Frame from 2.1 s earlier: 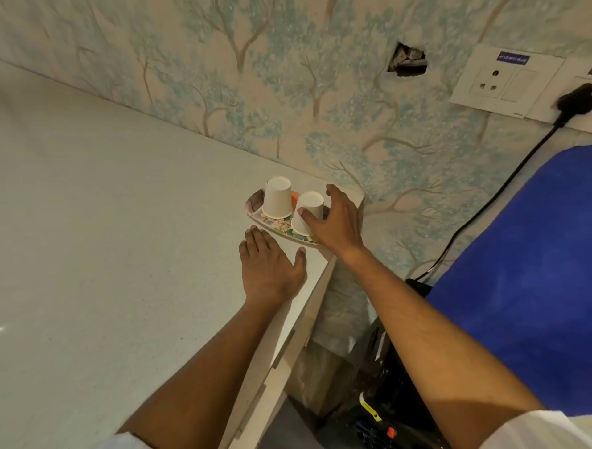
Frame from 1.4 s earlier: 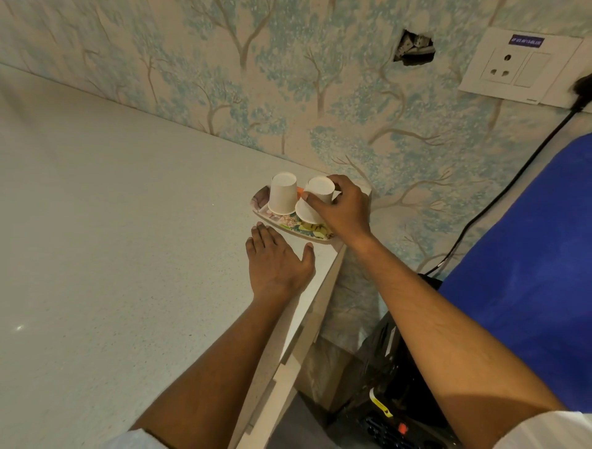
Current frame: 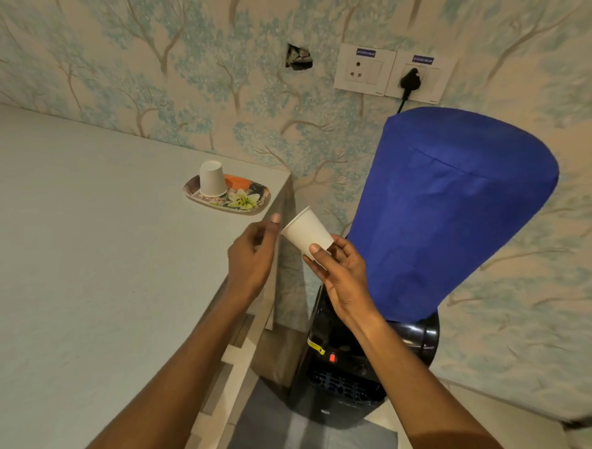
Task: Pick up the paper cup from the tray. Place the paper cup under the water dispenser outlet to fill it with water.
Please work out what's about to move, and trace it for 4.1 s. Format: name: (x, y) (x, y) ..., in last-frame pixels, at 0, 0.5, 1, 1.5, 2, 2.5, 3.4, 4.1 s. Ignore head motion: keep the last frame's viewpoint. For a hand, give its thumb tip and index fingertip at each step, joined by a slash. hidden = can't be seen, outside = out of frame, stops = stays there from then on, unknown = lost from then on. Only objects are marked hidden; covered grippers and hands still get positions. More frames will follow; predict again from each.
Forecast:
white paper cup: (308, 233) (341, 273) (371, 296) (385, 325) (374, 346) (360, 371) (356, 394) (351, 392)
left hand: (280, 221)/(282, 227) (351, 295)/(325, 259) (386, 319)/(360, 277) (397, 346)/(376, 305) (381, 367)/(367, 327) (366, 391)/(354, 353) (355, 405)/(346, 381) (339, 400)/(337, 383)
right hand: (315, 249)/(323, 237) (331, 299)/(352, 270) (354, 318)/(382, 284) (369, 340)/(399, 309) (361, 360)/(382, 334) (346, 382)/(368, 359) (342, 404)/(362, 387) (338, 401)/(359, 386)

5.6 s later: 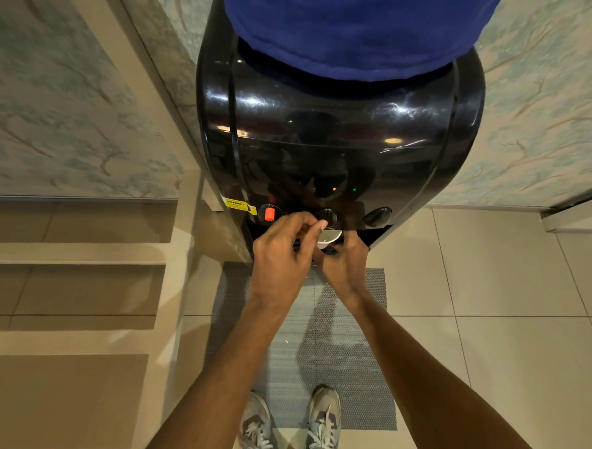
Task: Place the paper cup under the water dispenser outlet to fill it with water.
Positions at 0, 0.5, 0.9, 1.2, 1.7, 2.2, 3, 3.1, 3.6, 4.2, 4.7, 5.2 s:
left hand: (317, 224)/(311, 222) (316, 218)/(307, 218) (314, 215)/(303, 229) (316, 214)/(303, 228) (315, 213)/(306, 223) (315, 213)/(306, 222) (316, 213)/(307, 222) (316, 212)/(307, 222) (316, 213)/(307, 222) (315, 213)/(306, 223) (316, 216)/(305, 225) (314, 225)/(303, 234)
right hand: (306, 240)/(329, 217) (304, 239)/(322, 221) (304, 238)/(321, 222) (303, 238)/(322, 221) (303, 238)/(325, 216) (303, 240)/(325, 220) (303, 239)/(326, 218) (303, 240)/(326, 218) (302, 240)/(325, 217) (302, 240)/(324, 218) (302, 240)/(323, 218) (302, 242)/(321, 230)

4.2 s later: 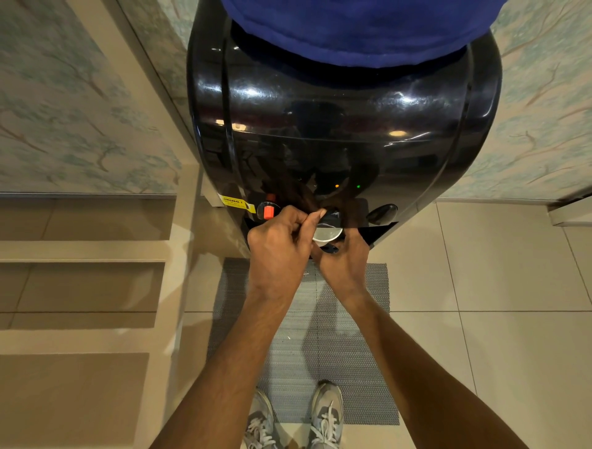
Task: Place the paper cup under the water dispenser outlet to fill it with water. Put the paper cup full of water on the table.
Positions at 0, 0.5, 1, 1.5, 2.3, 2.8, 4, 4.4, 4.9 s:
white paper cup: (327, 235) (327, 235) (326, 236) (320, 236) (321, 237) (317, 254) (318, 296) (325, 289) hidden
left hand: (316, 212)/(307, 222) (317, 214)/(306, 224) (315, 224)/(304, 233) (290, 228)/(293, 226) (276, 249)/(290, 251) (270, 254)/(285, 263) (297, 287)/(306, 290) (296, 276)/(307, 282) (215, 165)/(269, 197)
right hand: (303, 238)/(326, 215) (303, 238)/(324, 216) (302, 240)/(322, 228) (301, 236)/(321, 222) (302, 241)/(325, 225) (298, 271)/(327, 239) (294, 320)/(326, 278) (289, 326)/(337, 266) unknown

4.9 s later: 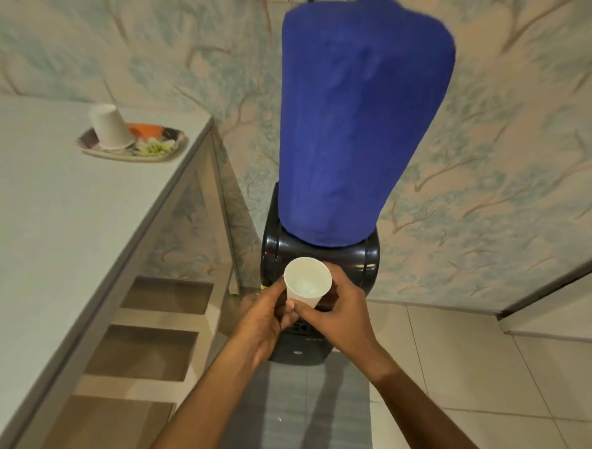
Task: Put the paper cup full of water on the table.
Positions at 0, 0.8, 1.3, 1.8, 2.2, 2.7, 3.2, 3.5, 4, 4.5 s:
white paper cup: (307, 281) (252, 168) (186, 164) (88, 176) (2, 189) outside outside outside outside outside
left hand: (290, 280)/(296, 285) (229, 170)/(241, 176) (158, 168)/(170, 173) (47, 192)/(65, 193) outside outside outside outside outside outside
right hand: (290, 302)/(310, 261) (222, 193)/(248, 135) (155, 191)/(176, 128) (59, 205)/(80, 141) outside/(1, 157) outside outside outside outside outside

